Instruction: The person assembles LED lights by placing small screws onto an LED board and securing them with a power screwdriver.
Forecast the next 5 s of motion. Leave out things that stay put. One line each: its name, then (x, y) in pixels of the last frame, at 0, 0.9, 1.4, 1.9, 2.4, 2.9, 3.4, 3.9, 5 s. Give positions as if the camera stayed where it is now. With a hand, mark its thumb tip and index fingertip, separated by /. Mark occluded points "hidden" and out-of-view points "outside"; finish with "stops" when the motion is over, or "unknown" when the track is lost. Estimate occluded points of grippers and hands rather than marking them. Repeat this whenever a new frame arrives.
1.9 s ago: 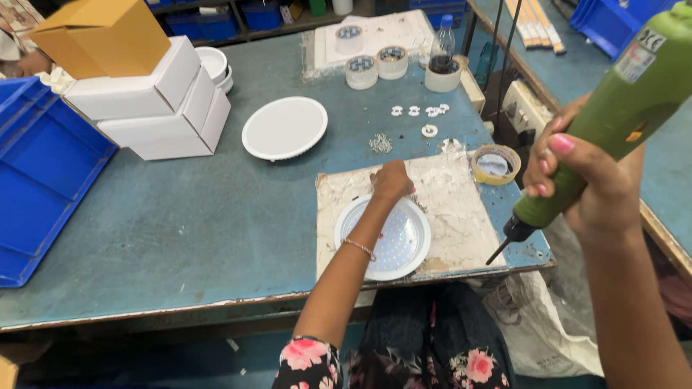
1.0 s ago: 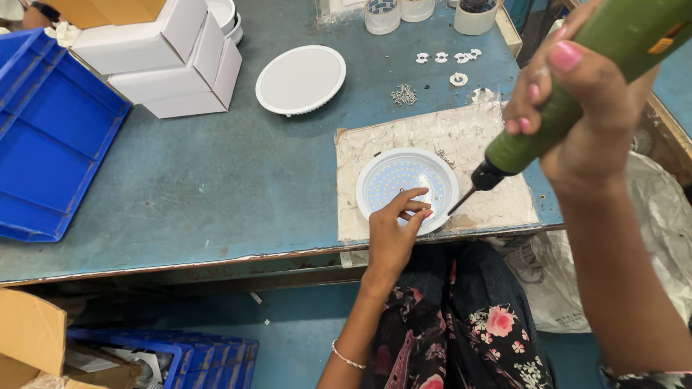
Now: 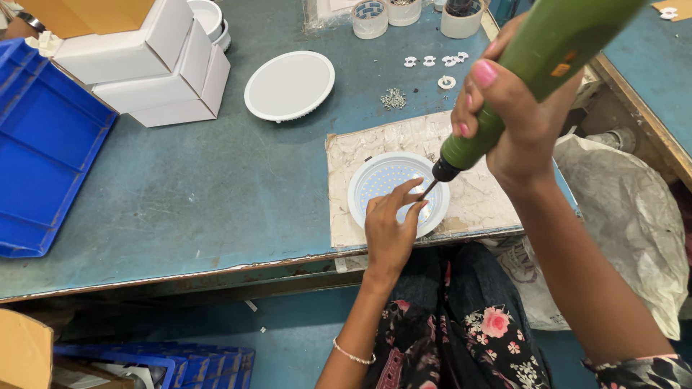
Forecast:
green electric screwdriver: (519, 76) (439, 46) (427, 42) (420, 48) (491, 56) (651, 85) (616, 110) (541, 116) (529, 129)
small metal screw: (419, 200) (397, 162) (396, 158) (398, 162) hidden hidden hidden hidden hidden
small metal screw: hidden hidden hidden hidden hidden hidden hidden (442, 236) (429, 241)
left hand: (425, 205)/(420, 179) (361, 189)/(352, 202) (359, 190)/(353, 201) (360, 190)/(354, 203) (354, 180)/(341, 184) (441, 137)/(431, 137) (457, 177)/(448, 178) (442, 245)/(428, 228) (429, 245)/(415, 229)
right hand: (485, 68)/(493, 64) (407, 44)/(423, 41) (394, 43)/(408, 47) (387, 47)/(402, 56) (488, 8)/(492, 21) (624, 95)/(618, 93) (623, 97)/(598, 99) (617, 101)/(519, 109) (612, 126)/(502, 123)

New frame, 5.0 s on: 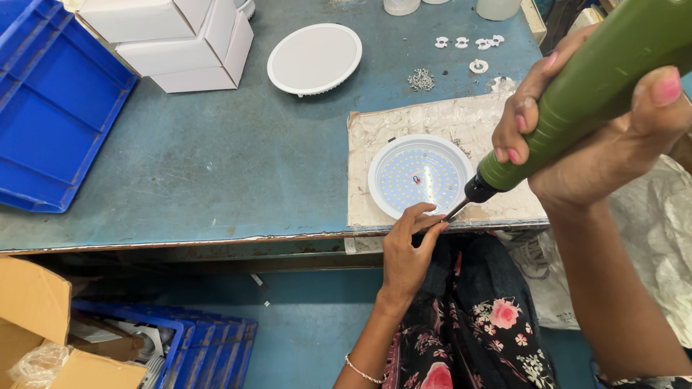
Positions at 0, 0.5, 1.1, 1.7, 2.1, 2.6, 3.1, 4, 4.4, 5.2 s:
green electric screwdriver: (578, 95) (561, 80) (468, 58) (489, 59) (471, 73) (465, 76) (439, 74) (598, 30) outside (631, 122)
small metal screw: (444, 220) (430, 207) (396, 176) (411, 176) (403, 190) (407, 191) (412, 190) hidden hidden hidden
left hand: (444, 225)/(431, 208) (428, 208)/(413, 191) (380, 181)/(367, 179) (394, 186)/(383, 178) (395, 187)/(382, 180) (396, 187)/(384, 180) (396, 188)/(386, 182) (373, 168)/(356, 161) (456, 133)/(451, 127) (455, 131)/(456, 134)
right hand: (682, 87)/(545, 92) (671, 61)/(538, 77) (518, 27)/(459, 42) (550, 27)/(483, 44) (501, 62)/(448, 77) (481, 68)/(439, 83) (433, 84)/(411, 105) outside/(570, 36) outside (677, 87)/(625, 113)

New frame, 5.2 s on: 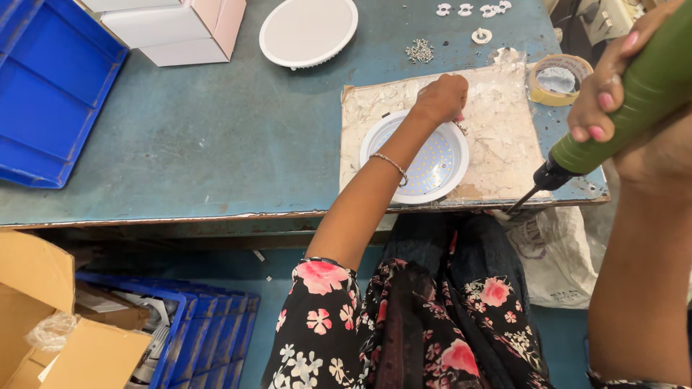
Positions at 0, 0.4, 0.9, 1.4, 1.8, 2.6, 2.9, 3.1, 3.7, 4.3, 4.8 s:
green electric screwdriver: (638, 97) (644, 97) (688, 57) outside outside outside outside outside outside outside (657, 43)
left hand: (455, 105)/(455, 107) (493, 107)/(490, 104) (386, 213)/(370, 206) (388, 187)/(370, 182) (390, 189)/(372, 184) (420, 296)/(421, 279) (461, 105)/(458, 93) (454, 113)/(451, 105) (453, 117)/(456, 110) (468, 85)/(463, 85) (401, 196)/(406, 188)
right hand: outside/(632, 86) outside/(637, 87) outside/(671, 56) outside/(655, 46) outside/(647, 43) outside/(653, 63) outside/(643, 96) outside/(641, 106) outside/(625, 112) outside/(631, 109) outside/(609, 58)

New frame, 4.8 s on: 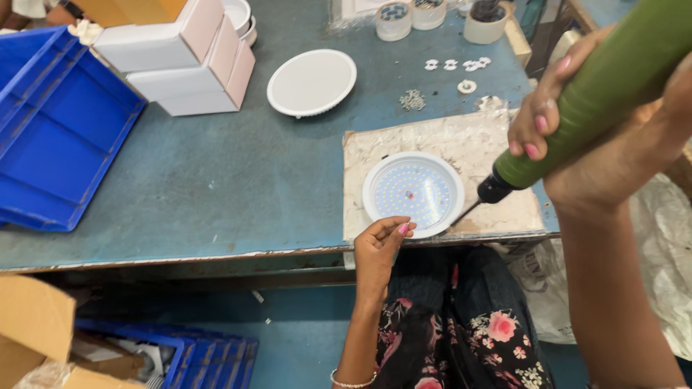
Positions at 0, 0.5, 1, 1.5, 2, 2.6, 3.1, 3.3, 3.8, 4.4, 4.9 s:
green electric screwdriver: (595, 95) (519, 108) (528, 112) (529, 115) (526, 118) (497, 84) (406, 64) (398, 66) (391, 70) (368, 68) (363, 70)
small metal screw: (412, 224) (389, 226) (393, 224) (397, 225) (398, 229) (386, 208) (373, 180) stops
left hand: (404, 227)/(408, 220) (382, 229)/(388, 225) (383, 225)/(393, 228) (388, 223)/(396, 227) (389, 226)/(394, 233) (359, 191)/(362, 199) (371, 182)/(369, 199) stops
right hand: outside/(565, 107) (626, 135)/(488, 123) (626, 135)/(487, 124) (612, 138)/(485, 123) (615, 150)/(489, 136) (565, 79)/(466, 99) (414, 50)/(387, 70) (405, 51)/(380, 72) (394, 55)/(375, 80) (363, 66)/(358, 86) (357, 69)/(352, 85)

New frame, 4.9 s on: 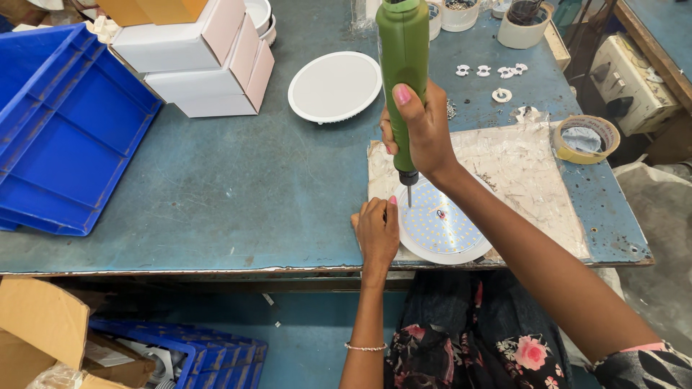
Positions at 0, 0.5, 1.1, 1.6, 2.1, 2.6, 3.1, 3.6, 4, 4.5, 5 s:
green electric screwdriver: (405, 86) (416, 86) (492, 71) (523, 67) (517, 70) (504, 58) (501, 69) (603, 120) (594, 113) (583, 108) (579, 100)
right hand: (401, 87)/(389, 101) (416, 88)/(402, 110) (504, 75)/(459, 94) (541, 59)/(496, 77) (532, 58)/(491, 77) (460, 74)/(471, 89) (462, 83)/(470, 92) (550, 122)/(559, 141) (540, 119)/(550, 136) (531, 120)/(542, 130) (515, 123)/(527, 132)

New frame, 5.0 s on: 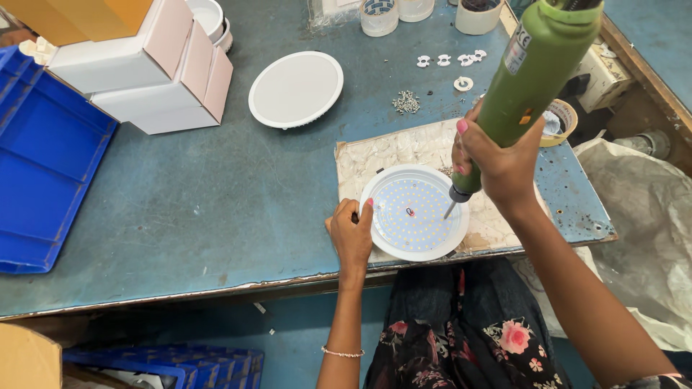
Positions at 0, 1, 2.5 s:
green electric screwdriver: (517, 97) (473, 140) (418, 146)
right hand: (459, 123)/(472, 131) (418, 161)/(433, 165) (389, 211)/(395, 189)

